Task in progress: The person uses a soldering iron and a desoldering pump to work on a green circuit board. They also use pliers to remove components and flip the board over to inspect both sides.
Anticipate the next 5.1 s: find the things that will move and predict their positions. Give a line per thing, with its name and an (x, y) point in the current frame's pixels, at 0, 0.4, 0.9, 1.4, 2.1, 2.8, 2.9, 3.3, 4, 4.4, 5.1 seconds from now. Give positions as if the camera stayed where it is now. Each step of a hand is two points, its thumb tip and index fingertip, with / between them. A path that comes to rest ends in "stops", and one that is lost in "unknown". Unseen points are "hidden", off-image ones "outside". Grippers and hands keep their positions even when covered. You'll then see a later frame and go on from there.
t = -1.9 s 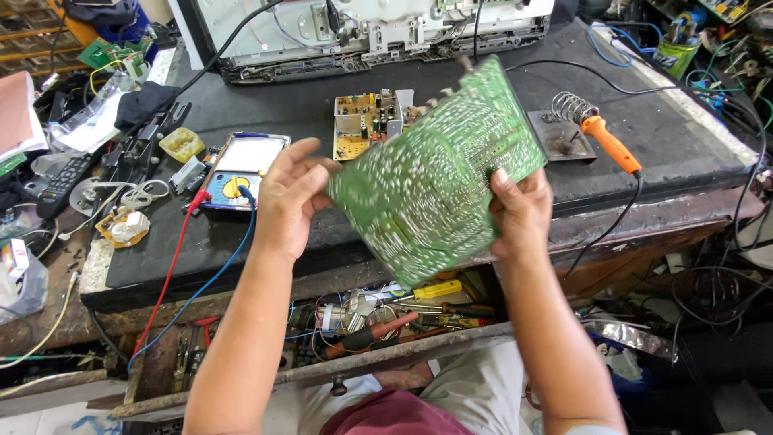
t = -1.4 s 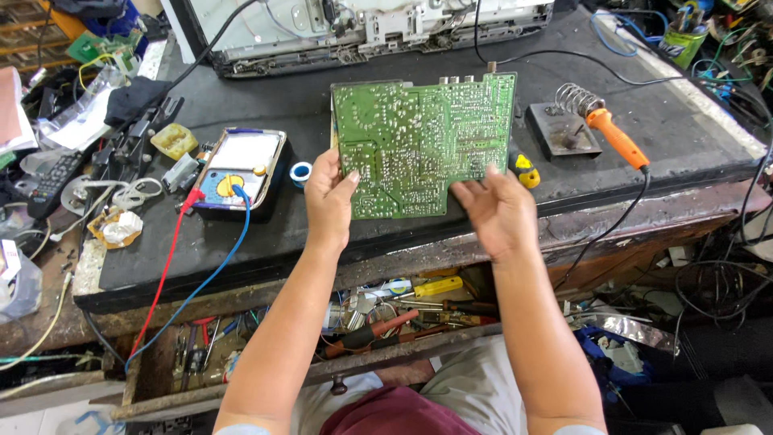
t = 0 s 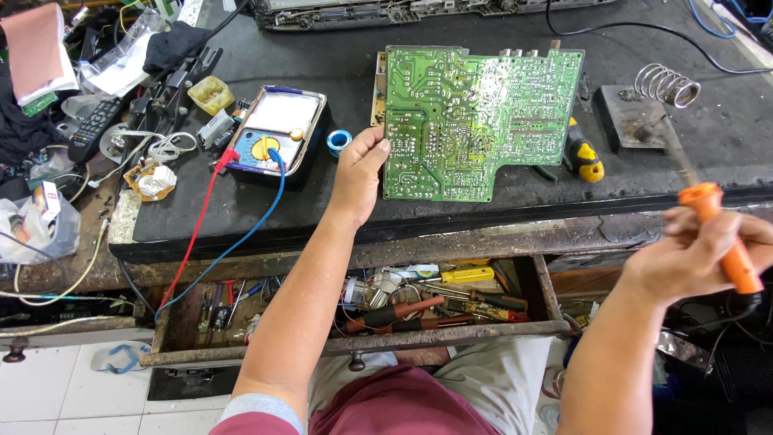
green circuit board: (473, 122) (472, 122) (474, 122) (476, 123) (549, 270) (535, 274) (538, 273) (555, 273) (554, 279) (537, 294) (444, 126)
orange soldering iron: (715, 224) (541, 224) (531, 225) (686, 189) (715, 209) (684, 232) (683, 232) (720, 251) (713, 242) (690, 207) (574, 132)
left hand: (388, 144)/(401, 128) (390, 143)/(400, 133) (406, 151)/(408, 124) (411, 168)/(409, 137) (428, 272)/(433, 241) (460, 292)/(473, 289) (463, 294)/(474, 289) (456, 269)/(466, 269) (448, 287)/(474, 281) (467, 308)/(464, 266) (393, 141)/(360, 128)
right hand: (735, 214)/(727, 226) (539, 223)/(551, 214) (523, 224)/(536, 215) (666, 191)/(688, 169) (762, 280)/(732, 190) (662, 266)/(715, 239) (663, 265)/(711, 237) (669, 289)/(753, 266) (671, 280)/(697, 259) (741, 259)/(723, 196) (531, 154)/(577, 110)

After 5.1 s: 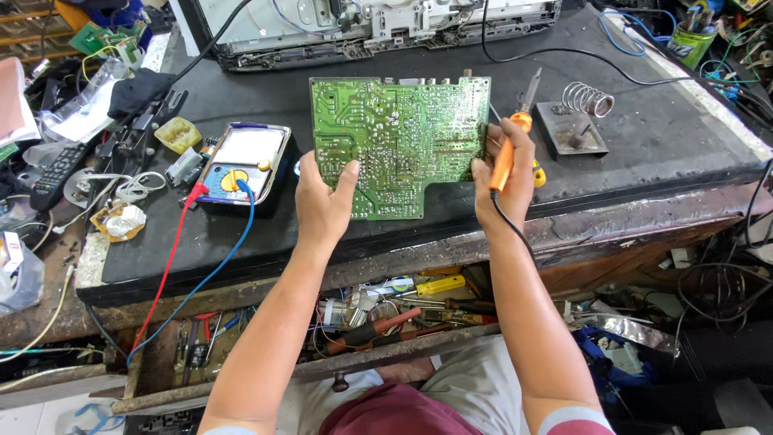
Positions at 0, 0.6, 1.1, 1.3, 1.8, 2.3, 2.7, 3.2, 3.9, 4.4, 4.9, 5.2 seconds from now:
green circuit board: (399, 145) (394, 147) (392, 148) (389, 144) (413, 134) (386, 140) stops
orange soldering iron: (511, 143) (520, 157) (520, 87) (534, 132) (503, 200) (533, 211) (567, 236) (523, 241) (491, 219) (491, 219) (494, 221) (499, 221)
red and black desoldering pump: (372, 330) (372, 330) (372, 330) (372, 330) (372, 330) (372, 330) (358, 321) (372, 311) (355, 256) (344, 243) (371, 222) (356, 246)
left hand: (354, 162)/(323, 153) (348, 199)/(302, 163) (344, 210)/(310, 185) (310, 173)/(300, 130) (361, 113)/(348, 70) (392, 256)/(395, 251) (361, 333)/(364, 320) (378, 325)/(377, 305) (354, 254)/(375, 269) (355, 246)/(362, 227) (380, 232)/(378, 163) (384, 240)/(394, 186)
right hand: (480, 165)/(512, 124) (488, 163)/(516, 132) (487, 114)/(502, 69) (491, 159)/(517, 123) (473, 211)/(487, 186) (502, 212)/(528, 191) (541, 239)/(561, 217) (527, 239)/(523, 226) (475, 223)/(493, 212) (478, 221)/(495, 210) (482, 220)/(500, 210) (489, 221)/(505, 211)

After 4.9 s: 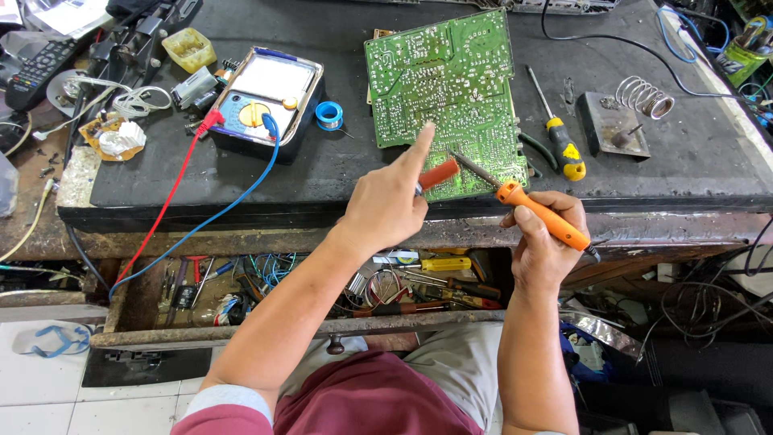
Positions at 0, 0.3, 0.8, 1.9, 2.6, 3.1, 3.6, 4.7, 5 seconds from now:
orange soldering iron: (531, 209) (536, 210) (530, 200) (550, 171) (549, 169) (548, 170) (549, 170) (558, 186) (549, 181)
red and black desoldering pump: (411, 188) (387, 211) (385, 161) (365, 118) (387, 93) (400, 89) (401, 88) (406, 180) (401, 167)
left hand: (413, 201)/(428, 125) (413, 210)/(436, 154) (402, 165)/(400, 152) (390, 129)/(383, 123) (410, 96)/(411, 91) (420, 95)/(424, 86) (419, 92)/(425, 88) (391, 173)/(435, 205) (401, 155)/(428, 160)
right hand: (521, 206)/(539, 198) (527, 208)/(544, 200) (518, 199)/(534, 192) (540, 169)/(549, 162) (543, 167)/(550, 162) (543, 168)/(549, 165) (543, 169)/(547, 167) (546, 184)/(560, 176) (534, 177)/(548, 169)

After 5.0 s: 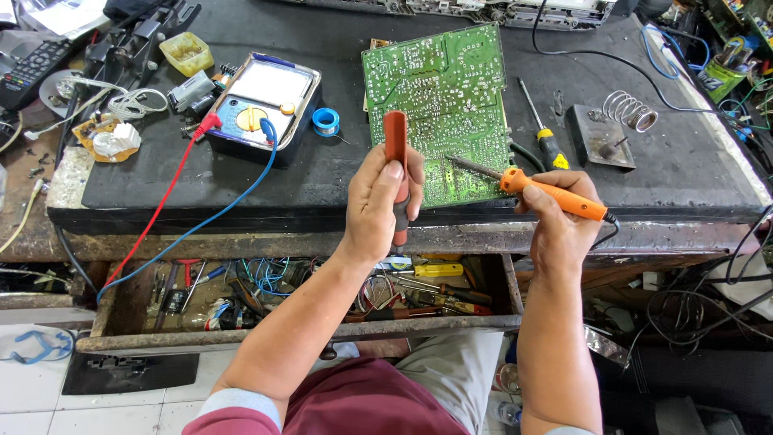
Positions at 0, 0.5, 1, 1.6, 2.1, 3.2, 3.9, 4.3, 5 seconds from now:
orange soldering iron: (539, 191) (535, 189) (534, 187) (533, 188) (548, 207) (532, 201) (530, 198) (536, 189) (538, 188)
red and black desoldering pump: (397, 175) (387, 121) (395, 111) (401, 111) (421, 142) (390, 129) (389, 117) (387, 112) (389, 109)
left hand: (397, 164)/(423, 169) (411, 124)/(408, 102) (419, 111)/(415, 92) (425, 112)/(421, 95) (450, 157)/(454, 147) (413, 137)/(411, 119) (412, 121)/(409, 105) (410, 117)/(406, 103) (409, 113)/(407, 101)
right hand: (525, 187)/(538, 179) (522, 183)/(535, 177) (526, 181)/(535, 176) (523, 187)/(534, 178) (538, 203)/(552, 194) (520, 196)/(535, 186) (516, 194)/(533, 182) (519, 187)/(532, 175) (526, 185)/(535, 178)

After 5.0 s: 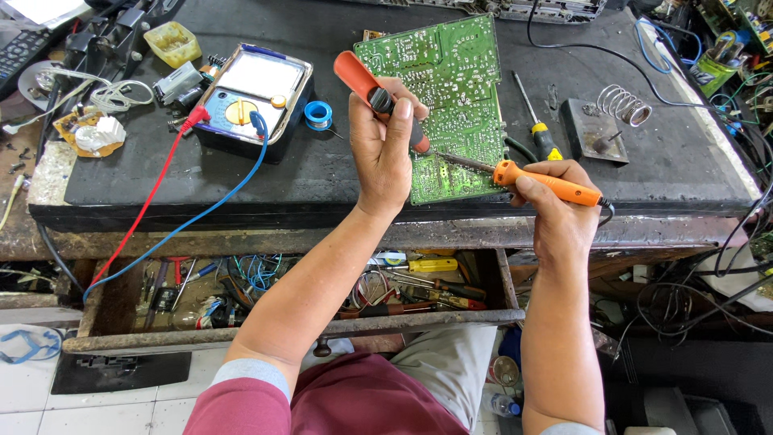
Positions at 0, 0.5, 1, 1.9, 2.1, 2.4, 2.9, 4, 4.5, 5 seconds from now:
orange soldering iron: (533, 182) (532, 185) (532, 200) (523, 196) (528, 190) (535, 178) (536, 176) (535, 178) (537, 198) (533, 195)
red and black desoldering pump: (383, 101) (392, 103) (390, 169) (374, 124) (375, 115) (374, 111) (380, 107) (387, 106) (389, 149) (371, 166)
left hand: (403, 105)/(401, 94) (413, 108)/(414, 100) (386, 173)/(420, 195) (398, 129)/(397, 112) (398, 120)/(396, 104) (394, 113)/(393, 95) (401, 109)/(398, 93) (410, 109)/(410, 97) (410, 177)/(425, 182) (376, 163)/(399, 169)
right hand: (521, 180)/(529, 172) (520, 182)/(527, 177) (519, 195)/(534, 186) (513, 189)/(528, 182) (513, 183)/(527, 175) (521, 172)/(531, 165) (524, 172)/(531, 166) (523, 174)/(532, 168) (526, 194)/(539, 186) (522, 190)/(534, 183)

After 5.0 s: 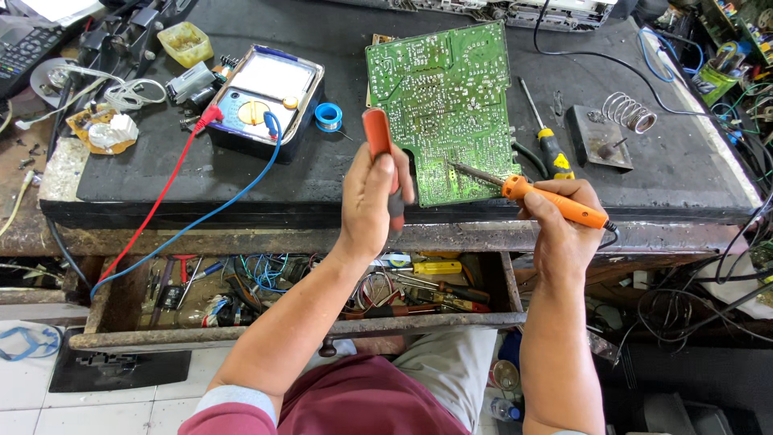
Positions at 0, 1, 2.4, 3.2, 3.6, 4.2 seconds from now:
red and black desoldering pump: (386, 167) (405, 92) (407, 143) (400, 95) (400, 101) (395, 102)
left hand: (392, 163)/(414, 170) (424, 97)/(424, 79) (408, 132)/(431, 161) (423, 105)/(422, 88) (422, 108)/(421, 93) (415, 106)/(414, 91)

